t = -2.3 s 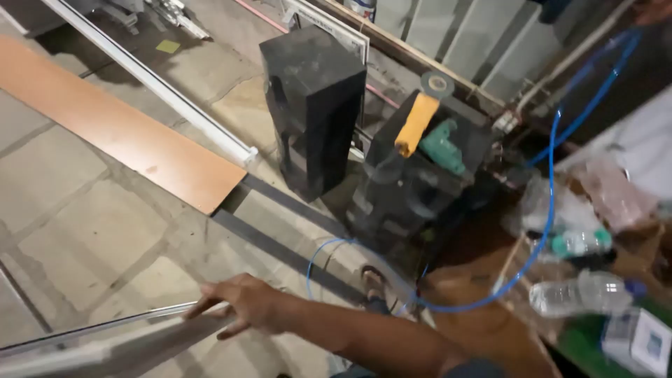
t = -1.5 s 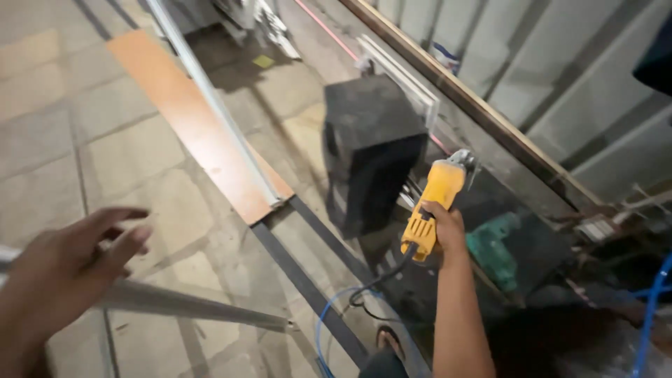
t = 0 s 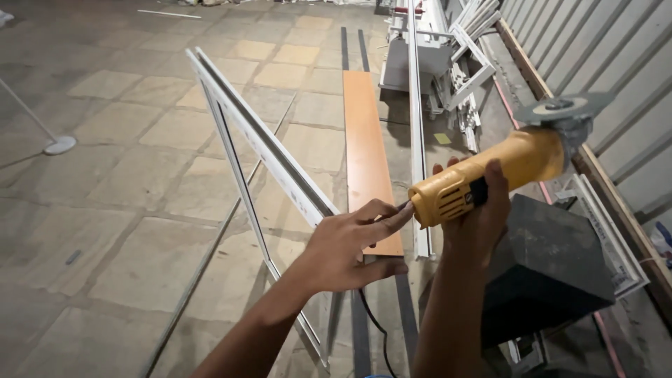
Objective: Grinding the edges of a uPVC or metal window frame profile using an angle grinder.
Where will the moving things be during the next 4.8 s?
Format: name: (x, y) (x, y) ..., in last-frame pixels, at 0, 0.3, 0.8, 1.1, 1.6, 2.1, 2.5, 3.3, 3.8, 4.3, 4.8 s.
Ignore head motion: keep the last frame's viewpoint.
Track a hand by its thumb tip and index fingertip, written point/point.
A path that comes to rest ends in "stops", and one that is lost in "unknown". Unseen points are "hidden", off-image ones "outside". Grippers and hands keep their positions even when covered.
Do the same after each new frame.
yellow angle grinder: (504, 168) (498, 176) (525, 195) (516, 295) (467, 309) (455, 301) (456, 296) (458, 290) (480, 289) (467, 287) (468, 309)
white uPVC window frame: (268, 173) (267, 174) (281, 161) (287, 194) (307, 201) (308, 199) (311, 195) (312, 194) (315, 192) stops
left hand: (405, 273)/(410, 204) (404, 270)/(407, 208) (367, 200)/(367, 202) (303, 160)/(305, 171) (315, 167)/(315, 173) (311, 165)/(316, 167) (314, 164)/(318, 168) (318, 164)/(321, 170) (320, 164)/(322, 168) (322, 164)/(324, 169) (326, 164)/(327, 170)
right hand: (501, 166)/(480, 158) (488, 168)/(477, 160) (514, 190)/(503, 186) (548, 280)/(528, 267) (463, 321)/(487, 296) (447, 321)/(467, 277) (448, 320)/(484, 289) (451, 317)/(482, 282) (475, 309)/(494, 272) (461, 305)/(486, 274) (466, 331)/(489, 288)

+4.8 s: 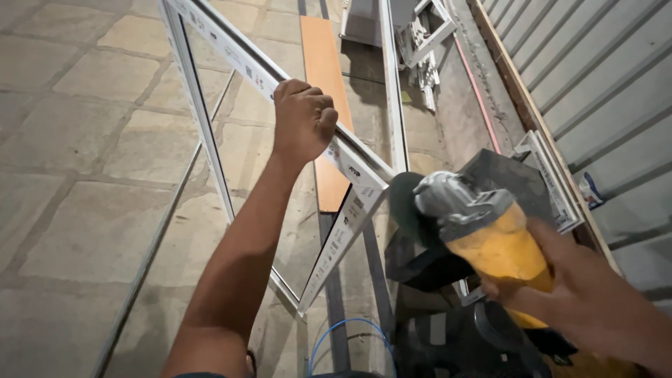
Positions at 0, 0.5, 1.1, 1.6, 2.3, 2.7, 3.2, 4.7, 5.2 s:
yellow angle grinder: (509, 260) (494, 267) outside outside outside outside outside (426, 348) (428, 350)
white uPVC window frame: (320, 142) (325, 141) (352, 156) (278, 169) (263, 186) (275, 176) (262, 151) (215, 217) (205, 249)
left hand: (332, 112)/(330, 119) (333, 115)/(333, 122) (307, 158)/(306, 120) (255, 176)/(248, 144) (267, 208)/(243, 166) (253, 172)/(236, 152) (251, 167)/(231, 139) (302, 182)/(300, 181) (354, 157)/(348, 162)
right hand: (480, 279)/(494, 239) (472, 301)/(481, 258) outside outside outside outside outside (411, 351)/(425, 332) unknown

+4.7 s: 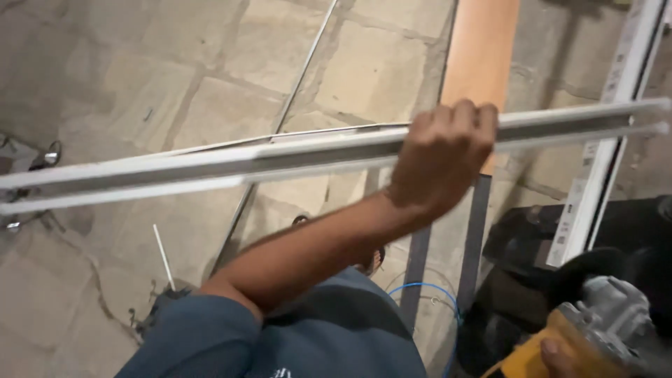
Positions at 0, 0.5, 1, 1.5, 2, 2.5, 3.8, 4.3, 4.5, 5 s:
yellow angle grinder: (562, 347) (571, 364) outside (621, 364) (616, 343) (631, 341) outside outside outside outside
white uPVC window frame: (336, 155) (320, 167) (328, 192) (345, 248) (341, 254) (342, 257) (344, 366) (361, 370) (358, 375) outside
left hand: (466, 121)/(464, 120) (560, 73)/(543, 80) (445, 170)/(441, 160) (389, 236)/(387, 225) (396, 246)/(389, 240) (403, 249)/(389, 244) outside/(401, 334) outside/(398, 341) outside/(398, 345) outside/(398, 354)

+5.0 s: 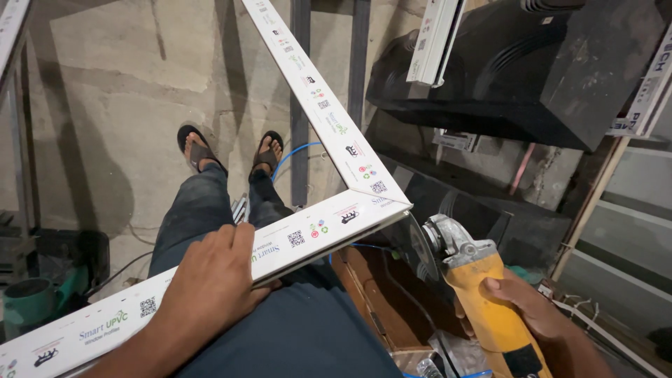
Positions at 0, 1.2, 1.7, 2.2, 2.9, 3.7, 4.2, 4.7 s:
yellow angle grinder: (485, 299) (493, 294) hidden hidden outside outside (288, 26) (316, 63)
white uPVC window frame: (194, 278) (188, 281) outside hidden hidden hidden hidden hidden
left hand: (269, 290)/(252, 238) (265, 288)/(246, 243) outside unknown

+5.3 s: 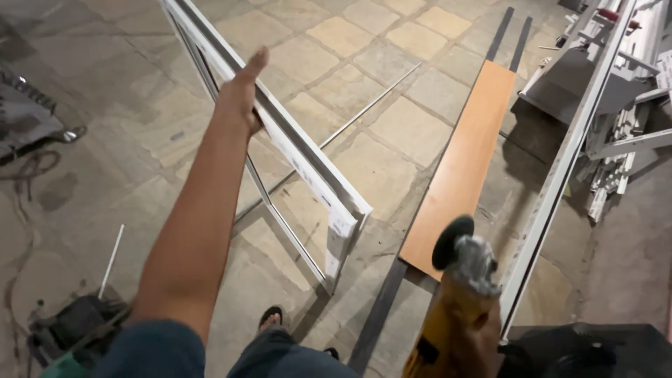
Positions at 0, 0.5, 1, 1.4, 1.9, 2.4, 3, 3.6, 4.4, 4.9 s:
yellow angle grinder: (458, 310) (439, 327) (420, 343) (406, 356) (380, 334) (354, 316) (350, 299) (346, 310) (348, 313) (352, 308)
white uPVC window frame: (275, 131) (340, 123) (360, 149) (345, 150) (357, 155) (355, 159) stops
left hand: (260, 63)/(248, 49) (336, 62)/(331, 67) (387, 91)/(380, 93) (390, 102)/(381, 107) (386, 118)/(380, 109) (380, 121)/(368, 95) (381, 120)/(366, 101) (376, 118)/(363, 102) stops

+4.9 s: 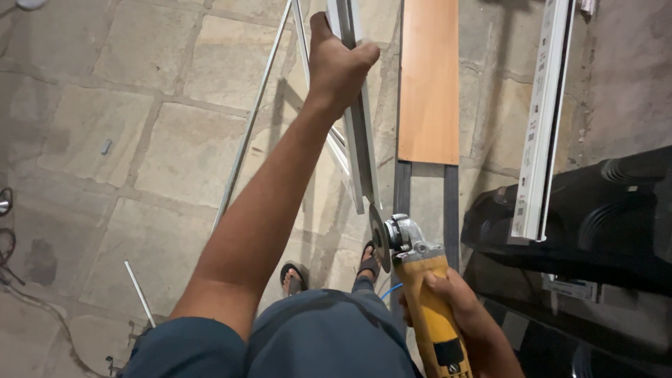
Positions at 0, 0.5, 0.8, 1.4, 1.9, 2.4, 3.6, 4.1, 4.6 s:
yellow angle grinder: (428, 296) (427, 290) (426, 290) (428, 287) (424, 288) (427, 285) (422, 283) (428, 282) (428, 280)
right hand: (429, 279)/(402, 280) (428, 268)/(404, 273) (427, 270)/(403, 274) (430, 265)/(406, 273) (424, 266)/(404, 267) (428, 262)/(405, 269) (418, 262)/(399, 259) (430, 258)/(406, 259) (425, 260)/(404, 258)

